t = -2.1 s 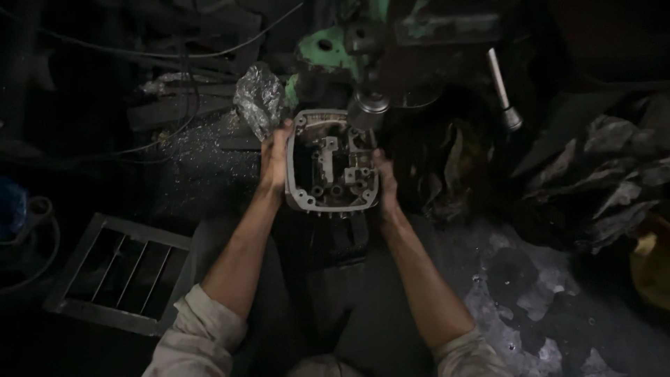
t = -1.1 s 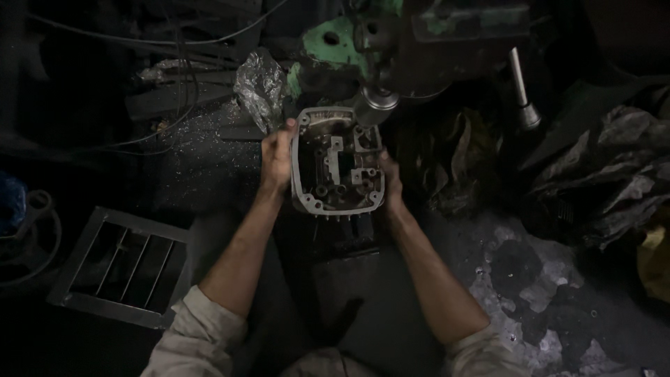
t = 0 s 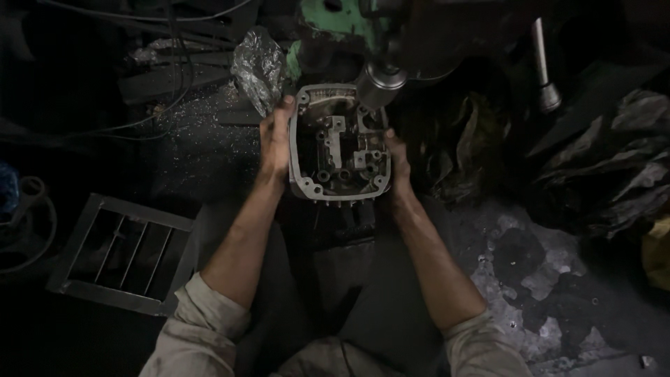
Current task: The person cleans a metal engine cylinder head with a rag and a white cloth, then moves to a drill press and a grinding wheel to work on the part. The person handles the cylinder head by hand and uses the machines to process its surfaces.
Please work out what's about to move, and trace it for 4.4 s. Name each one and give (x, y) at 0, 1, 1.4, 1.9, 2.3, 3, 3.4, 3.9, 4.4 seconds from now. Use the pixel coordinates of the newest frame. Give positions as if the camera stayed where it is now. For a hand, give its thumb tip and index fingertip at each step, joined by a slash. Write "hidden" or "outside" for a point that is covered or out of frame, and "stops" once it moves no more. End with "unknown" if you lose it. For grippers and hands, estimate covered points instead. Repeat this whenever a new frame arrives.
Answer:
finned metal engine cylinder head: (339, 143) (338, 144) (339, 146) (332, 175) (337, 187) (407, 201) (412, 211) (404, 190) (391, 184)
left hand: (279, 108)/(298, 107) (280, 102)/(301, 119) (275, 105)/(306, 106) (286, 136)/(301, 139) (293, 148)/(316, 157) (392, 197)/(362, 174) (370, 188)/(382, 204) (366, 175)/(387, 199) (352, 179)/(373, 202)
right hand: (392, 133)/(362, 136) (389, 136)/(368, 128) (392, 138)/(362, 136) (367, 155)/(347, 165) (376, 156)/(357, 164) (437, 179)/(422, 179) (453, 179)/(445, 181) (449, 158)/(446, 147) (427, 145)/(427, 133)

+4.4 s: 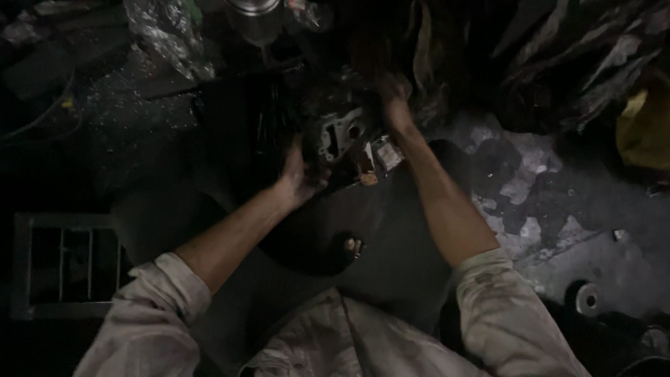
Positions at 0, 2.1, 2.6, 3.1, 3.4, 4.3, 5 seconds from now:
finned metal engine cylinder head: (342, 124) (408, 62) (478, 195) hidden hidden hidden hidden
right hand: (370, 69)/(371, 55) (433, 97)/(403, 82) (489, 144)/(433, 138) unknown

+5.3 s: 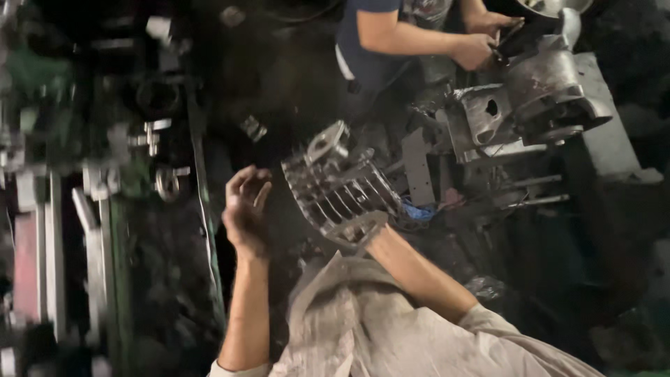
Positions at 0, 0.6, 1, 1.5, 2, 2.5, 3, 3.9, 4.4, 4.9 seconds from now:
finned metal engine cylinder head: (337, 188) (405, 142) (440, 132) (436, 95) (430, 80) (402, 112) (390, 116) (427, 87) (437, 89) (434, 91)
left hand: (240, 202)/(262, 185) (400, 90)/(403, 89) (444, 77)/(451, 80) (439, 38)/(449, 60) (446, 27)/(449, 55) (415, 80)/(412, 95) (396, 83)/(395, 103) (435, 55)/(438, 63) (446, 54)/(448, 60) (446, 55)/(447, 60)
right hand: (344, 187)/(324, 184) (418, 150)/(401, 146) (460, 148)/(444, 140) (475, 116)/(459, 108) (461, 100)/(449, 92) (420, 136)/(405, 128) (408, 141)/(380, 139) (464, 112)/(442, 110) (473, 114)/(450, 111) (468, 120)/(444, 113)

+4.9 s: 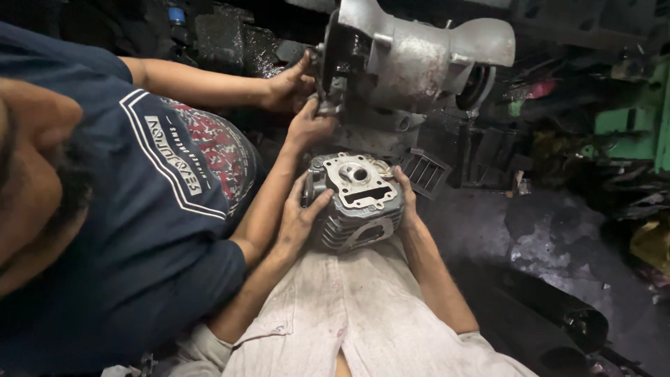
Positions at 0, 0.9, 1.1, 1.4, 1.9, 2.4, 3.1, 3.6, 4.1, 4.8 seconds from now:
finned metal engine cylinder head: (353, 200) (340, 177) (321, 163) (309, 145) (289, 113) (290, 109) (304, 116) (287, 123) (185, 87) (238, 106)
left hand: (330, 194)/(318, 170) (304, 158)/(307, 146) (295, 138)/(294, 124) (296, 115)/(288, 100) (280, 78)/(277, 64) (286, 67)/(286, 56) (305, 75)/(308, 74) (270, 60)/(285, 80) (187, 44)/(224, 71) outside/(179, 8)
right hand: (398, 167)/(366, 173) (385, 145)/(348, 153) (367, 143)/(332, 153) (353, 124)/(322, 136) (350, 110)/(303, 116) (345, 117)/(316, 111) (357, 120)/(322, 110) (332, 128)/(311, 116) (223, 33)/(226, 55) (296, 88)/(270, 82)

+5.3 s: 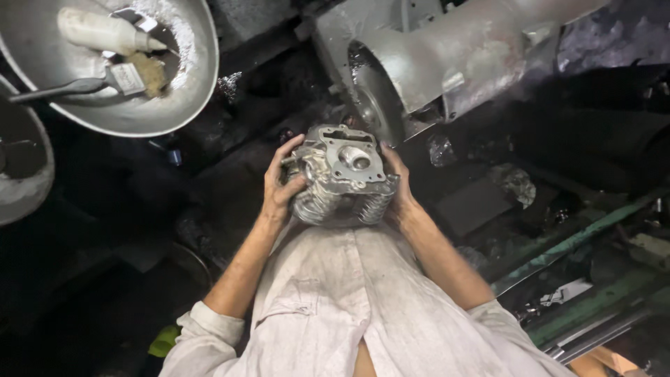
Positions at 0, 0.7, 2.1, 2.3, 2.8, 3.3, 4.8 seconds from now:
finned metal engine cylinder head: (340, 176) (368, 171) (375, 173) (373, 173) (390, 183) (327, 204) (360, 180)
left hand: (304, 178)/(301, 136) (351, 161)/(336, 132) (346, 149)/(342, 133) (348, 144)/(349, 131) (368, 155)/(367, 139) (273, 205)/(310, 151) (319, 144)/(323, 132)
right hand: (385, 144)/(353, 143) (403, 143)/(369, 141) (421, 144)/(381, 146) (426, 147)/(384, 148) (442, 164)/(401, 162) (388, 200)/(371, 168) (397, 145)/(366, 150)

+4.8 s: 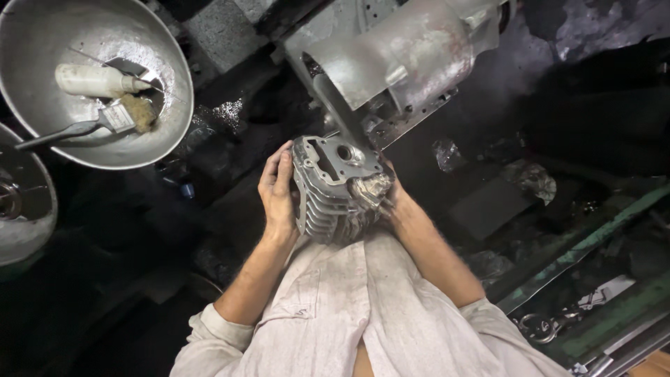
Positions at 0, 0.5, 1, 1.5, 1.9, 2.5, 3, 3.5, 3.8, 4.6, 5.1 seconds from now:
finned metal engine cylinder head: (339, 186) (358, 188) (340, 186) (395, 213) (384, 217) (352, 200) (344, 188) (346, 175) (332, 178) (380, 192) (390, 213)
left hand: (288, 154)/(293, 143) (308, 150)/(313, 143) (283, 159)/(286, 150) (356, 177)/(346, 153) (349, 172)/(383, 177) (330, 228)/(313, 172) (315, 192)/(306, 162) (309, 177)/(304, 156) (294, 182)/(289, 157) (352, 185)/(350, 159) (358, 221)/(359, 175)
right hand: (375, 149)/(346, 158) (385, 153)/(355, 159) (368, 152)/(345, 164) (432, 186)/(401, 179) (501, 230)/(465, 187) (395, 160)/(359, 159) (392, 155)/(355, 158) (389, 152)/(356, 155) (374, 151)/(342, 157) (420, 182)/(394, 175) (431, 196)/(412, 183)

